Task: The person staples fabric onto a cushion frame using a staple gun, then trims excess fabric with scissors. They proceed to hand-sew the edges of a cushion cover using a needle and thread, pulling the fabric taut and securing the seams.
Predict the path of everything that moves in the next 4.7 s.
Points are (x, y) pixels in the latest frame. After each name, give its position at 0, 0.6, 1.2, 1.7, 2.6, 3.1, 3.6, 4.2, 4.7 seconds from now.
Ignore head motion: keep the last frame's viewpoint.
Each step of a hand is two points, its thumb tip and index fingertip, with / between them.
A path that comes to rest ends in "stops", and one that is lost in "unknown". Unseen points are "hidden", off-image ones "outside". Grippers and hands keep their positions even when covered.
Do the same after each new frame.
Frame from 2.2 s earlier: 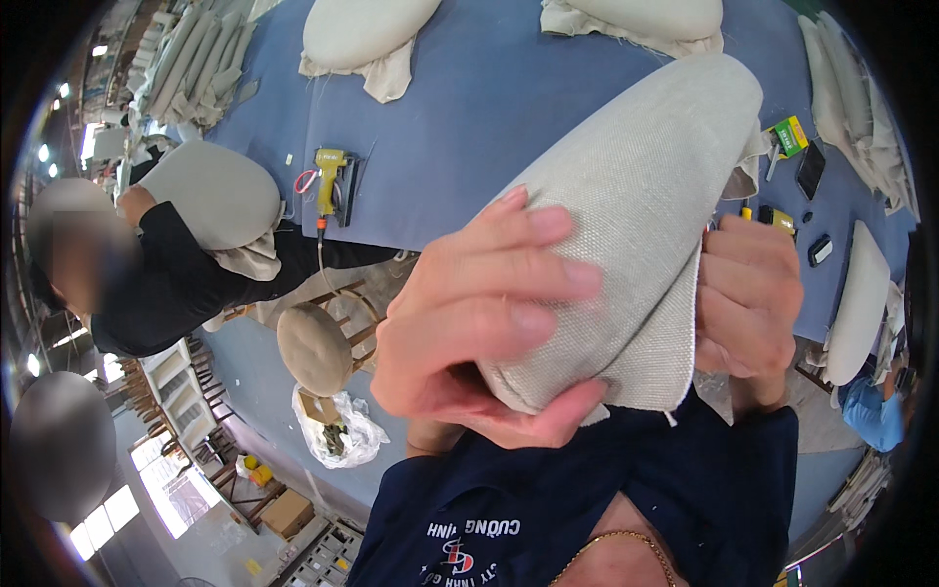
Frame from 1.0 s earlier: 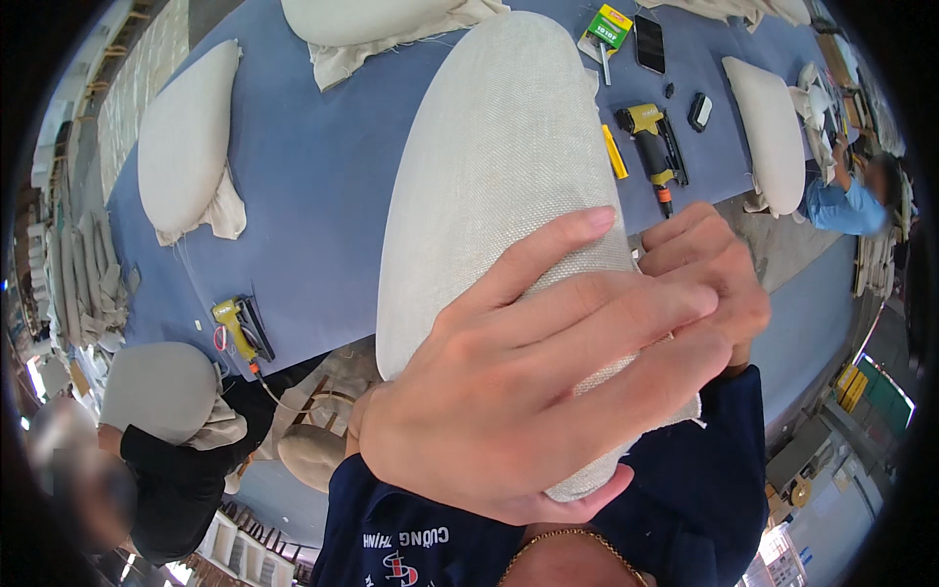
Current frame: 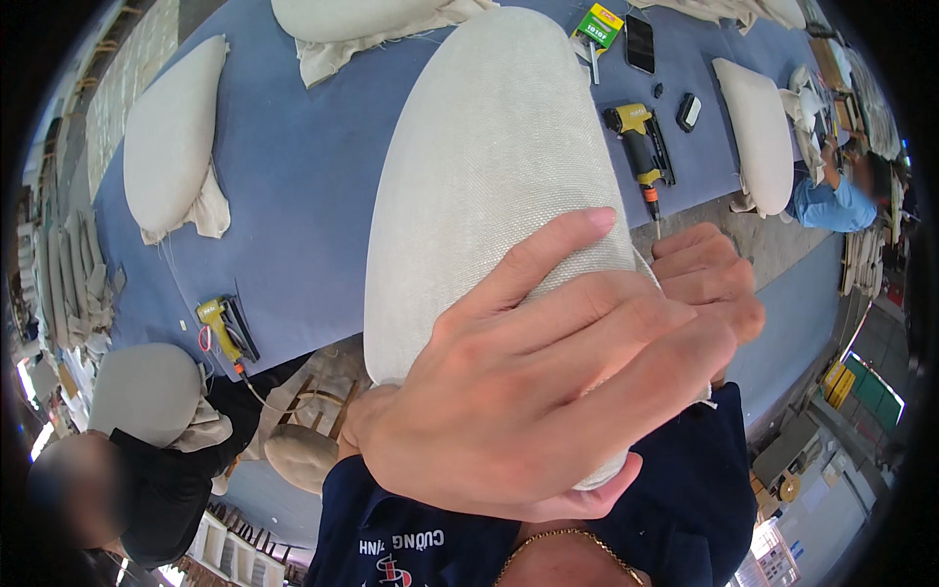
beige fabric-covered seat cushion: (491, 198) (212, 278) (224, 280) (281, 197) (299, 169) (270, 401) (297, 422) (290, 439) (277, 424)
thin dark metal tucking tool: hidden (530, 210) (223, 275) hidden hidden (468, 56) (550, 183) (595, 135) (579, 83)
wad of white fiber stuffing: hidden hidden hidden hidden hidden (324, 99) (324, 199) (403, 253) (444, 127)
left hand: (622, 437)/(691, 346) (248, 298)/(90, 213) (105, 356)/(154, 332) (196, 236)/(109, 247) (198, 194)/(106, 215) (279, 331)/(197, 346) (396, 358)/(316, 351) (419, 419)/(362, 402) (356, 392)/(305, 401)
right hand: (671, 356)/(702, 318) (496, 236)/(519, 232) (234, 314)/(193, 269) (480, 128)/(464, 135) (430, 171)/(437, 179) (362, 175)/(359, 103) (398, 206)/(423, 191) (437, 92)/(458, 152) (437, 77)/(436, 105)

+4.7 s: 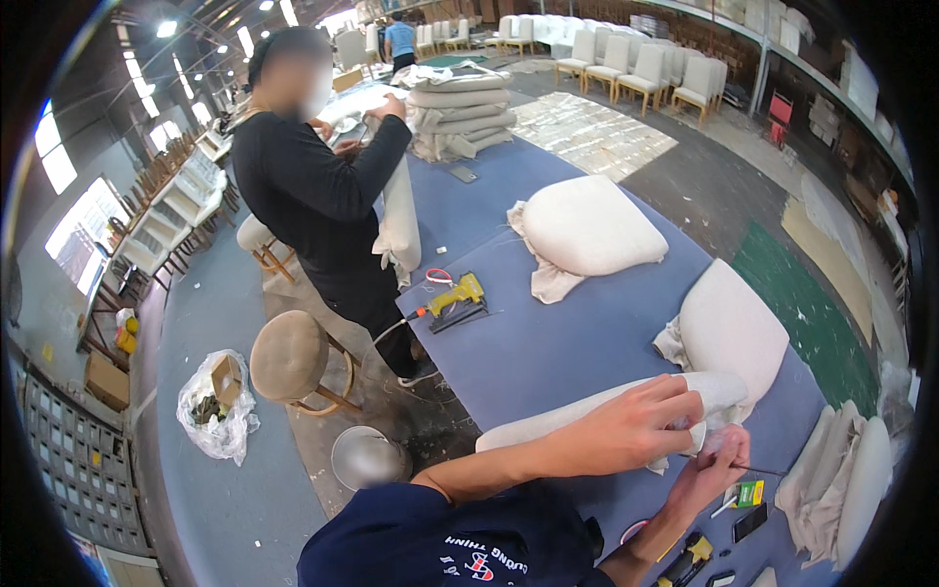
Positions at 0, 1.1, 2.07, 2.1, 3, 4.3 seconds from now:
beige fabric-covered seat cushion: (616, 414) (663, 379) (657, 375) (657, 375) (662, 452) (643, 448)
thin dark metal tucking tool: (751, 470) (676, 411) (629, 406) (628, 408) hidden hidden
wad of white fiber stuffing: (719, 443) (621, 399) (612, 403) (612, 407) hidden hidden
left hand: (666, 451)/(690, 434) (629, 378)/(634, 367) (600, 391)/(602, 380) (600, 396)/(601, 384) (602, 509)/(651, 461) (618, 526)/(653, 479)
right hand: (737, 432)/(724, 437) (637, 388)/(642, 386) (628, 413)/(635, 404) (626, 414)/(632, 405) (612, 510)/(633, 509) (627, 541)/(646, 527)

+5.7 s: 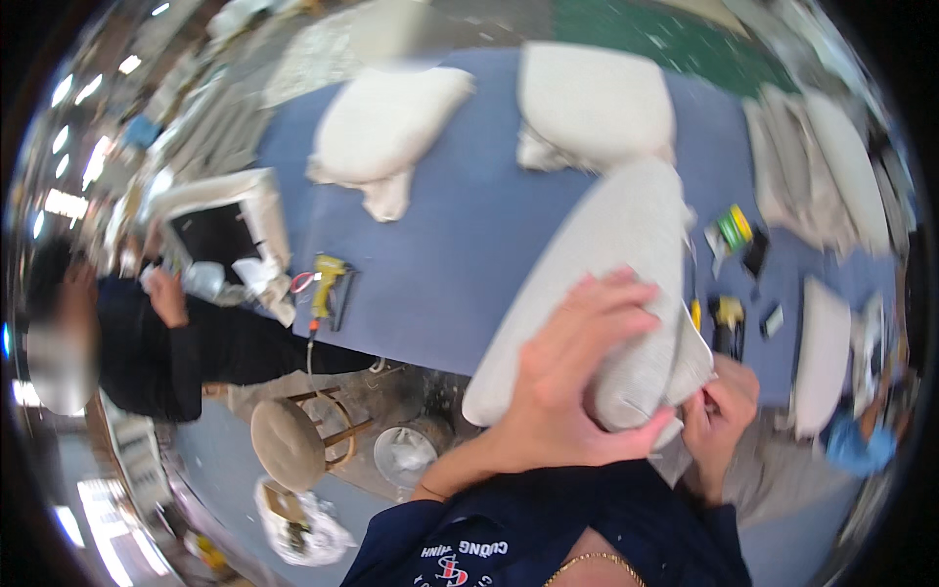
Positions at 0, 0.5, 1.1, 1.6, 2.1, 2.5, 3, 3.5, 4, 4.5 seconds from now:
beige fabric-covered seat cushion: (602, 286) (616, 313) (616, 326) (621, 330) (619, 338) (611, 313) (572, 328) (573, 348) (559, 335) (522, 262)
thin dark metal tucking tool: (710, 406) hidden hidden hidden hidden hidden (616, 162) (619, 172) (517, 133) (416, 115)
wad of white fiber stuffing: hidden hidden hidden hidden hidden hidden hidden hidden (510, 152) (426, 131)
left hand: (649, 409)/(651, 317) (656, 438)/(660, 365) (651, 454)/(658, 391) (666, 459)/(671, 405) (658, 468)/(673, 413) (660, 427)/(656, 381) (670, 458)/(642, 446) (591, 321)/(609, 276) (464, 146)/(454, 113) (516, 335)/(450, 346)
right hand: (678, 381)/(691, 382) (662, 420)/(683, 401) (679, 421)/(685, 404) (696, 429)/(696, 416) (691, 439)/(693, 420) (709, 405)/(716, 398) (605, 172)/(627, 189) (599, 184)/(609, 202) (512, 167)/(506, 155) (424, 138)/(429, 137)

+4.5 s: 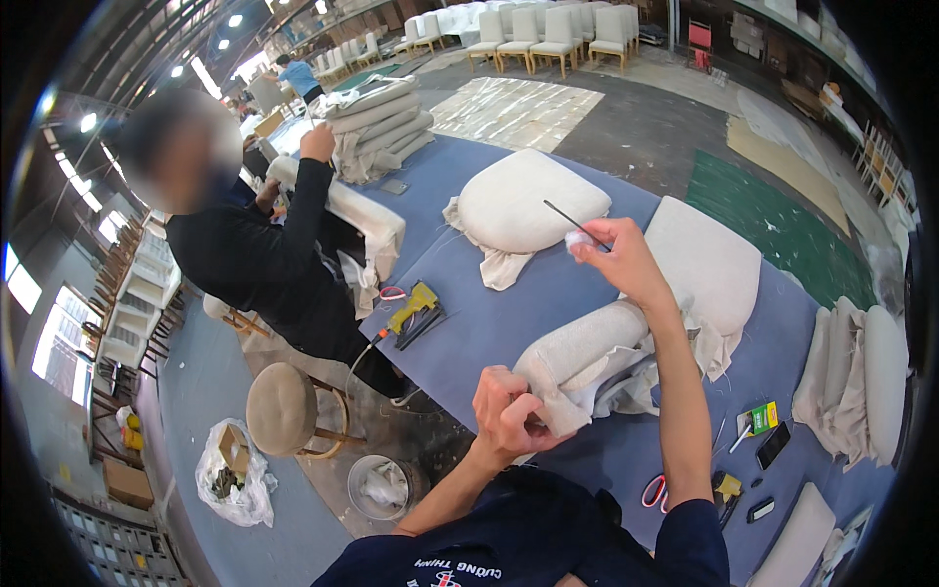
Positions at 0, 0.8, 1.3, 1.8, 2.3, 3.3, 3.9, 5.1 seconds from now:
beige fabric-covered seat cushion: (602, 367) (611, 340) (606, 356) (615, 343) (626, 345) (675, 425) (682, 431) (688, 422)
thin dark metal tucking tool: (577, 226) (642, 320) (649, 303) (624, 347) (622, 359) (713, 510) hidden hidden
wad of white fiber stuffing: (578, 242) (619, 297) hidden hidden hidden hidden hidden hidden
left hand: (580, 412)/(538, 397) (597, 278)/(602, 299) (612, 327)/(603, 334) (574, 294)/(588, 285) (609, 320)/(606, 331) (722, 454)/(743, 434) (731, 502)/(744, 491) (704, 492)/(725, 483)
right hand: (576, 246)/(577, 247) (615, 303)/(612, 294) (628, 322)/(639, 335) (632, 380)/(628, 369) (625, 384)/(624, 368) (693, 481)/(692, 488) (695, 531)/(684, 535) (661, 520)/(654, 519)

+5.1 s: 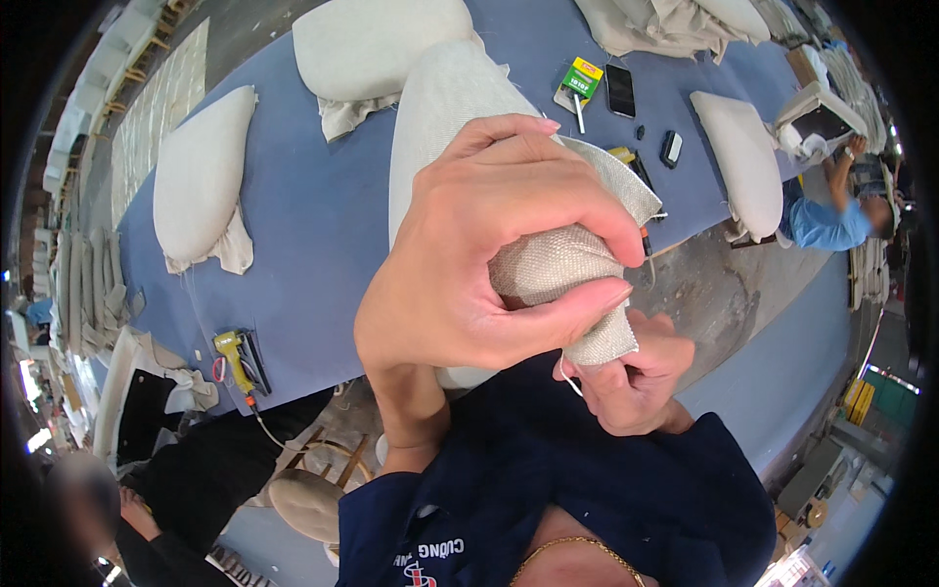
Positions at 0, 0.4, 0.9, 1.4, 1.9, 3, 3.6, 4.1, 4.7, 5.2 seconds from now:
beige fabric-covered seat cushion: (477, 191) (453, 208) (438, 220) (351, 261) (417, 230) (322, 342) (256, 303) (300, 273) (287, 278) (300, 271)
thin dark metal tucking tool: hidden hidden hidden hidden hidden (490, 194) (450, 226) (279, 224) (177, 232) (155, 247)
left hand: (586, 289)/(606, 256) (525, 323)/(527, 268) (513, 324)/(511, 294) (413, 364)/(372, 301) (527, 372)/(503, 321) (442, 428)/(316, 398) (307, 328)/(211, 367) (348, 312)/(230, 352) (287, 328)/(227, 354) (334, 358)/(300, 373)
right hand: (571, 355)/(560, 359) (543, 368)/(542, 367) (505, 392)/(500, 380) (472, 385)/(486, 379) (535, 381)/(546, 363) (479, 233)/(483, 239) (461, 255)/(462, 270) (309, 93)/(325, 125) (188, 223)/(201, 219) (175, 233)/(186, 235)

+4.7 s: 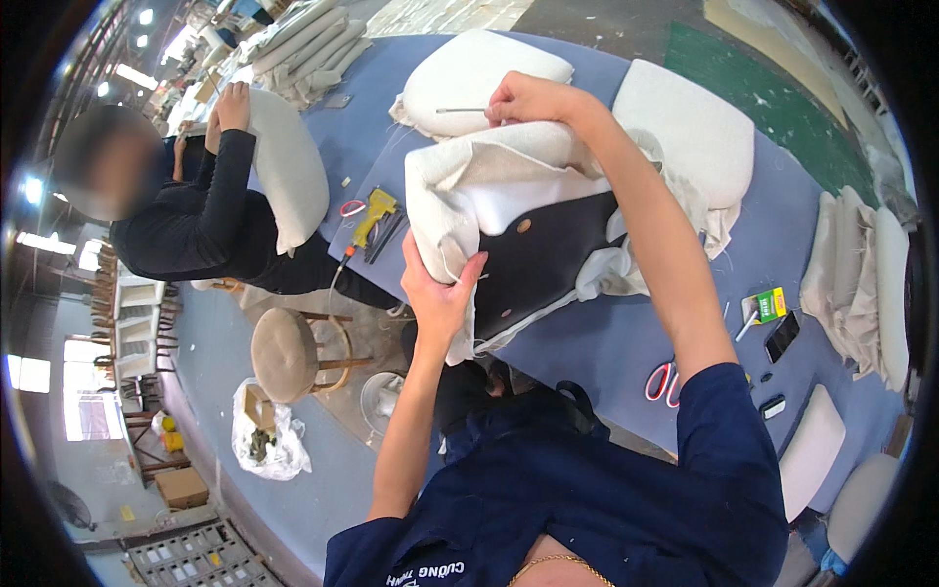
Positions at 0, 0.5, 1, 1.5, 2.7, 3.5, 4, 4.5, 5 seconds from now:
beige fabric-covered seat cushion: (514, 227) (516, 231) (512, 216) (546, 209) (603, 224) (589, 196) (598, 173) (606, 198) (581, 186)
thin dark metal tucking tool: (469, 110) (451, 101) (576, 154) (658, 204) hidden (726, 235) (682, 213) (639, 195) (584, 222)
wad of white fiber stuffing: hidden hidden hidden hidden hidden (670, 205) (564, 205) (601, 204) hidden
left hand: (482, 255)/(423, 219) (471, 302)/(435, 284) (479, 268)/(433, 232) (508, 277)/(457, 230) (563, 235)/(523, 164) (565, 197)/(550, 163) (545, 132)/(564, 152) (565, 170)/(571, 185) (520, 152)/(528, 184)
right hand: (484, 115)/(493, 124) (478, 112)/(479, 122) (676, 261)/(656, 277) (639, 217)/(650, 200) (693, 258)/(693, 253) (670, 207)/(674, 181) (562, 202)/(575, 180) (591, 203)/(625, 218) (586, 236)/(579, 227)

